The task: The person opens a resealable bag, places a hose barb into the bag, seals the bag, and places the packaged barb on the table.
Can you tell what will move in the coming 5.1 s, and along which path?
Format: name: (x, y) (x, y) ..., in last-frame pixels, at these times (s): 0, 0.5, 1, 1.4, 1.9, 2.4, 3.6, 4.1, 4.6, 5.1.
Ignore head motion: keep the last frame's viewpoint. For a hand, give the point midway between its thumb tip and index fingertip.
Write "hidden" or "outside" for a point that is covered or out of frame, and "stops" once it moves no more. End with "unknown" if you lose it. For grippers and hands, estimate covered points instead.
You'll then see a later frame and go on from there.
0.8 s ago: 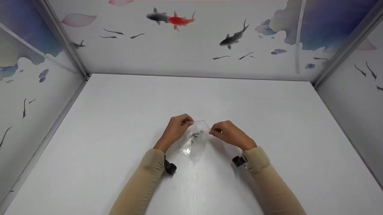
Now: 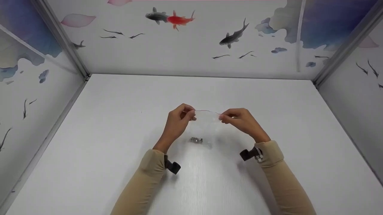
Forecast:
left hand: (199, 112) (202, 114) (203, 115) (203, 115) (206, 116) (207, 116) (210, 116) (211, 116) stops

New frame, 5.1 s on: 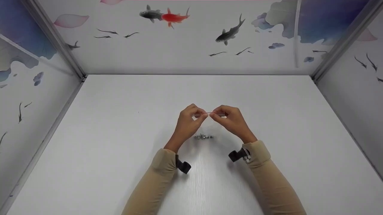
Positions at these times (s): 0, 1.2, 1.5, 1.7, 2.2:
left hand: (211, 116) (199, 115) (199, 117) (198, 114) (197, 106)
right hand: (213, 116) (221, 117) (222, 118) (221, 116) (218, 107)

